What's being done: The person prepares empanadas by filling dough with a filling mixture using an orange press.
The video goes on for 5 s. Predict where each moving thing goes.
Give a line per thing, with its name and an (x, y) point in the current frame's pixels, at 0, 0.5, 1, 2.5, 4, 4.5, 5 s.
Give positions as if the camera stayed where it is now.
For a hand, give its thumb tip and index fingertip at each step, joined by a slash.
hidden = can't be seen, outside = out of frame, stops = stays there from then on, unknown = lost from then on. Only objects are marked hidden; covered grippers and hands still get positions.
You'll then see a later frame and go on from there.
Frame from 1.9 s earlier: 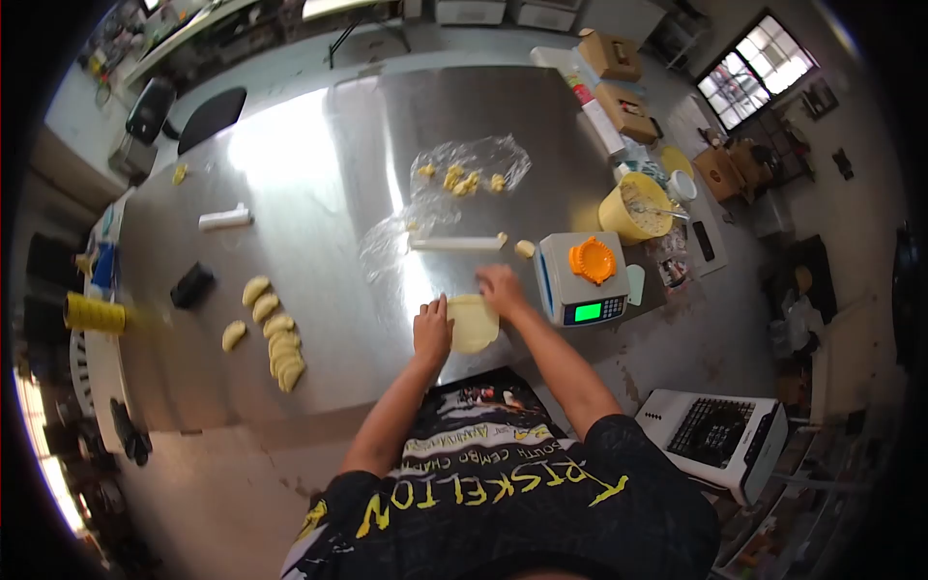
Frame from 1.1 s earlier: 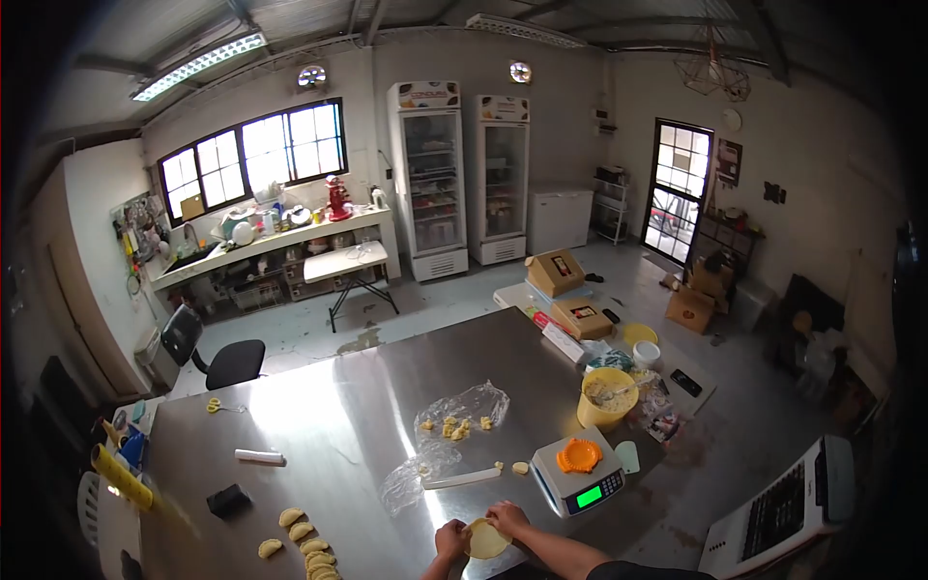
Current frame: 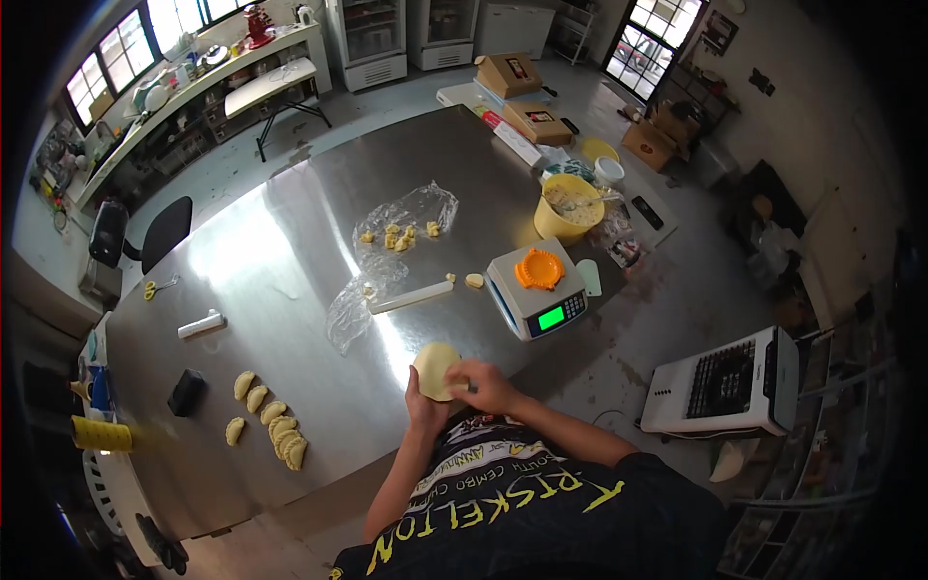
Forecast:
round dough wrapper: (436, 370) (493, 330) (543, 303) (540, 267) stops
left hand: (409, 366)/(440, 352) (485, 330)/(497, 326) (515, 288)/(531, 289) (521, 258)/(516, 264) (546, 283)/(519, 251) (541, 289)/(522, 248) (542, 289)/(525, 243)
right hand: (451, 391)/(448, 379) (521, 328)/(502, 326) (564, 284)/(551, 287) (554, 254)/(556, 256) (553, 283)/(554, 248) (556, 283)/(540, 246) (556, 285)/(537, 245)

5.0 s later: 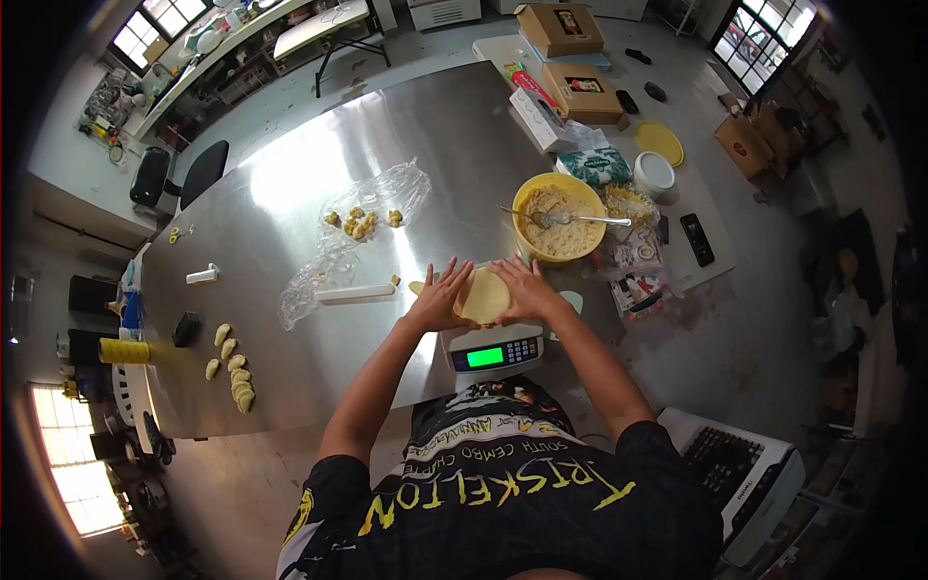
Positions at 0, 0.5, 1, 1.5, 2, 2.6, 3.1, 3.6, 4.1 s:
metal spoon: (529, 216) (529, 216) (529, 216) (529, 216) (533, 214) (528, 213) (524, 219) (498, 225) (431, 282)
metal spoon: (593, 219) (593, 219) (593, 219) (613, 222) (588, 212) (565, 244) (562, 251) (576, 235) (585, 231)
left hand: (474, 326)/(470, 265) (473, 326)/(475, 268) (472, 326)/(474, 268) (469, 267)/(460, 230) (520, 214)/(519, 212) (518, 216)/(507, 218) (495, 229)/(494, 231) (480, 238)/(466, 253) (415, 312)/(419, 315)
right hand: (499, 324)/(492, 266) (492, 324)/(489, 271) (469, 334)/(475, 301) (563, 231)/(567, 217) (602, 218)/(603, 218) (588, 254)/(589, 257) (592, 251)/(586, 248) stops

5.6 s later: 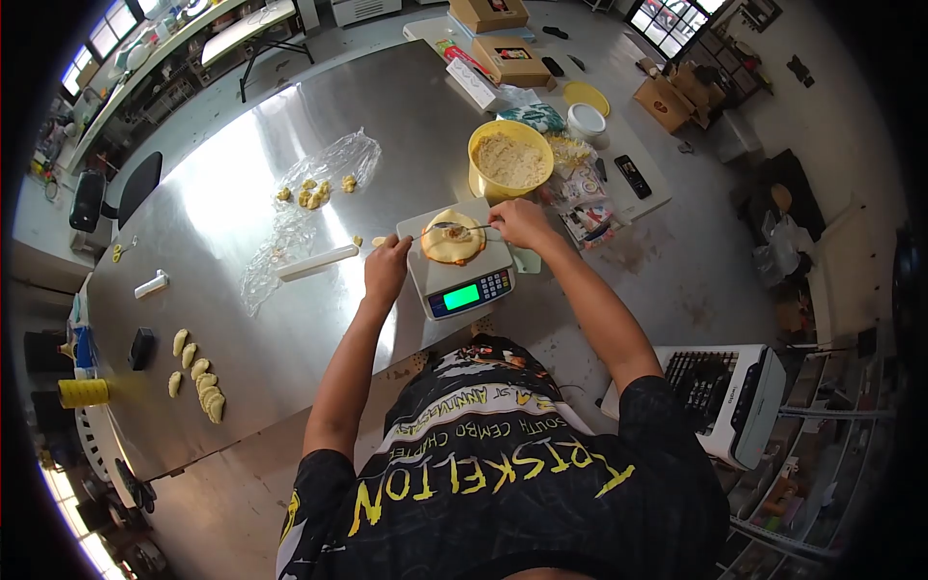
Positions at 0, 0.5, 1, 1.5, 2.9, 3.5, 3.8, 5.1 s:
metal spoon: (426, 233) (432, 235) (431, 236) (422, 233) (421, 236) (441, 188) (473, 160) (504, 180)
metal spoon: (470, 228) (469, 225) (472, 216) (487, 226) (494, 231) (525, 177) stops
left hand: (406, 248)/(410, 239) (406, 258)/(412, 243) (405, 257)/(409, 247) (399, 249)/(397, 250) (398, 256)/(396, 256) (425, 210)/(425, 212) (463, 174)/(464, 179) (402, 243)/(400, 253)
right hand: (492, 224)/(494, 222) (491, 219)/(492, 218) (495, 211)/(496, 211) (509, 228)/(509, 228) (515, 236)/(514, 233) (541, 193)/(540, 190) (538, 183)/(539, 177) (498, 218)/(492, 220)

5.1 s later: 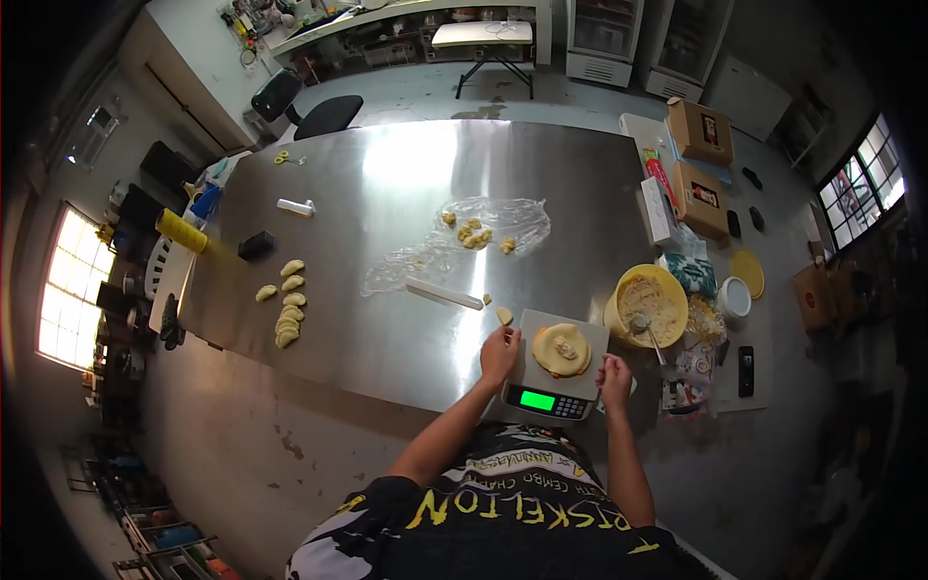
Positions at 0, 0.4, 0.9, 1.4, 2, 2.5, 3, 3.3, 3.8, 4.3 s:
round dough wrapper: (561, 349) (545, 344) (538, 356) (558, 359) (549, 362) (556, 360) (569, 354) (571, 359) (573, 365) (584, 381)
orange empanada press: (558, 357) (542, 351) (538, 363) (554, 362) (547, 366) (554, 364) (562, 357) (564, 363) (565, 369) (573, 382)
metal spoon: (634, 325) (634, 325) (634, 325) (634, 325) (620, 322) (650, 324) (617, 376) (600, 375) (588, 394) (601, 394)
left hand: (520, 329)/(513, 335) (518, 326)/(513, 334) (514, 327)/(525, 342) (523, 332)/(554, 338) (524, 341)/(560, 346) (524, 339)/(559, 339) (549, 346)/(561, 328) (572, 367)/(570, 335) (567, 362)/(573, 339) (592, 390)/(598, 357)
right hand: (608, 356)/(602, 354) (573, 354)/(577, 346) (577, 345)/(568, 353) (599, 340)/(576, 350) (618, 329)/(629, 327) (662, 338)/(663, 336) (646, 399)/(634, 379) (622, 411)/(615, 389) (616, 428)/(610, 408) (627, 427)/(623, 410)

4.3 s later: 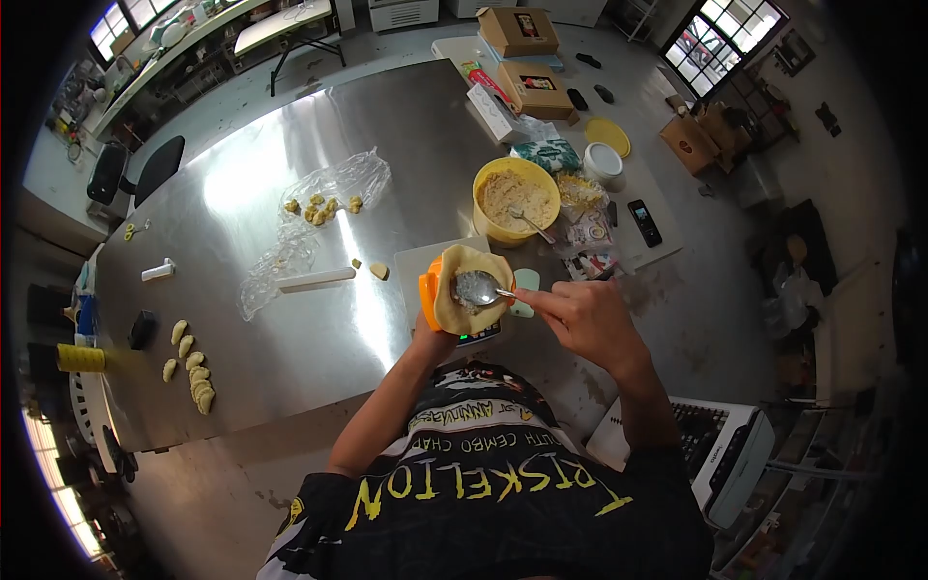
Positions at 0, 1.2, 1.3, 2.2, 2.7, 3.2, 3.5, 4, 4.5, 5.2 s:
round dough wrapper: (473, 289) (458, 279) (460, 282) (472, 299) (449, 285) (433, 270) (424, 282) (426, 335) (420, 348) (432, 341)
orange empanada press: (461, 294) (448, 284) (450, 286) (465, 298) (448, 288) (428, 277) (423, 288) (426, 338) (420, 351) (433, 348)
metal spoon: (493, 291) (481, 295) (488, 292) (507, 270) (538, 198) (529, 215) stops
left hand: (483, 291)/(473, 258) (442, 271)/(449, 252) (444, 272)/(453, 254) (453, 273)/(478, 268) (416, 266)/(453, 255) (407, 287)/(424, 253) (434, 300)/(405, 258) (452, 359)/(437, 315) (449, 366)/(431, 332) (464, 363)/(443, 344)
right hand: (537, 310)/(523, 295) (525, 308)/(510, 296) (538, 297)/(522, 287) (559, 264)/(540, 259) (567, 203)/(561, 201) (506, 246)/(484, 215) (464, 345)/(462, 235) (464, 362)/(464, 305) (453, 366)/(459, 328) (431, 356)/(432, 336)

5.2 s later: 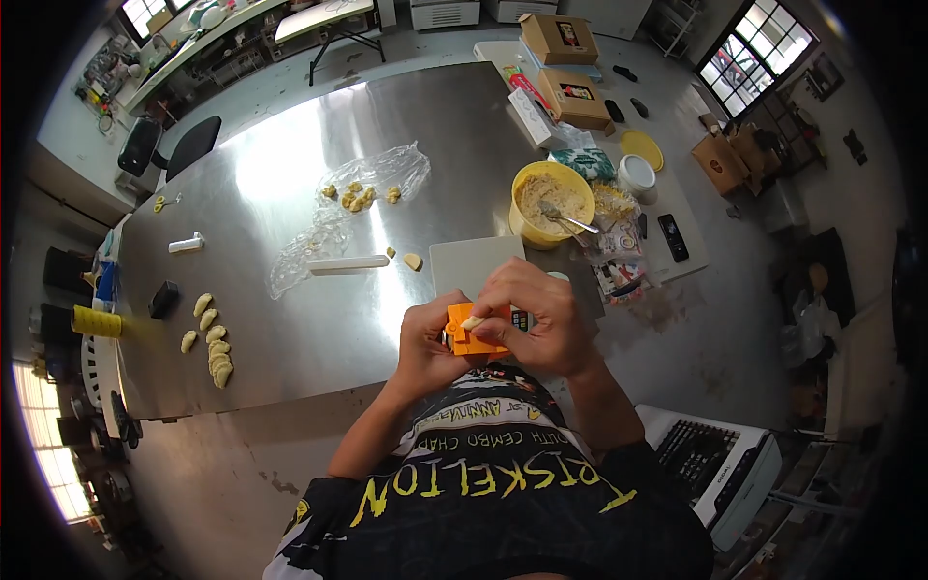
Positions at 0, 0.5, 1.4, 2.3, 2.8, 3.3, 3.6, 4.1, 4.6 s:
round dough wrapper: (474, 322) (473, 309) (463, 307) (457, 306) (455, 305) (454, 303) (454, 305) (458, 304) (447, 297)
orange empanada press: (473, 331) (470, 327) (461, 325) (455, 325) (453, 324) (454, 322) (453, 324) (457, 323) (444, 316)
left hand: (502, 348)/(483, 328) (490, 346)/(476, 326) (475, 341)/(472, 314) (465, 342)/(465, 310) (463, 340)/(462, 309) (462, 338)/(461, 310) (464, 337)/(462, 311) (467, 338)/(466, 310) (453, 332)/(451, 299)
right hand: (474, 335)/(478, 315) (480, 304)/(482, 298) (470, 322)/(464, 301) (510, 263)/(505, 273) (507, 259)/(504, 286) (472, 307)/(466, 289) (465, 319)/(461, 296) (478, 312)/(477, 303) (492, 280)/(491, 284)

